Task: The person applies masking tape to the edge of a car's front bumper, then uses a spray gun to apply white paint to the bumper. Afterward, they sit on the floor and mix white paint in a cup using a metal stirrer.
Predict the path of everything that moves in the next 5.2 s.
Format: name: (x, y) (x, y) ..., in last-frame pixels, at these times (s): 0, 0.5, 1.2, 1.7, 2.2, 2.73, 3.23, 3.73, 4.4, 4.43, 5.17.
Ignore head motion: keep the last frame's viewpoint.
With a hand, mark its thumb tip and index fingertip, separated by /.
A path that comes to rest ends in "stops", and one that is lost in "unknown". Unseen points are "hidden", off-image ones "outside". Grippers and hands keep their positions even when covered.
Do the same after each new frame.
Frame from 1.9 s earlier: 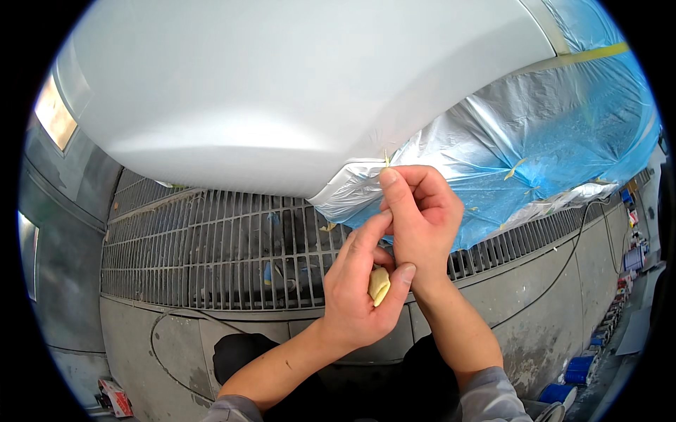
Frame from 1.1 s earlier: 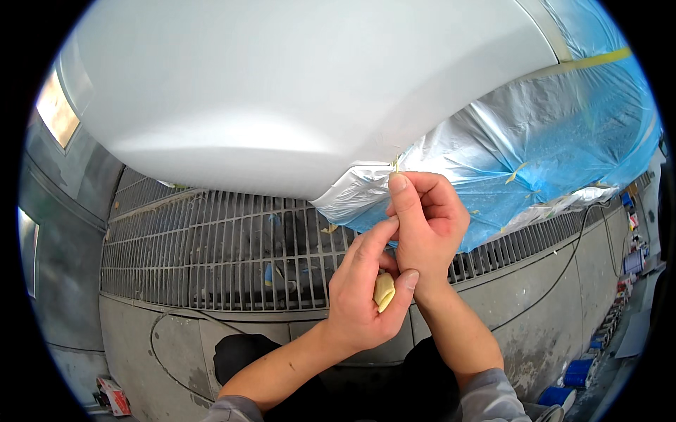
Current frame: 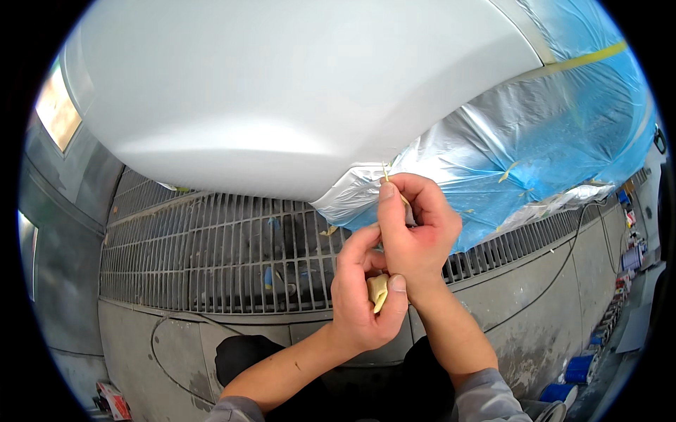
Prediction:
thin twisted yellow masking tape pick: (387, 177) (382, 165) (384, 157) stops
left hand: (400, 279)/(372, 227) (400, 272)/(379, 218) (400, 266)/(382, 212) stops
right hand: (383, 189)/(386, 185) (385, 177)/(385, 180) (385, 169)/(385, 172) (384, 169)/(385, 172) unknown

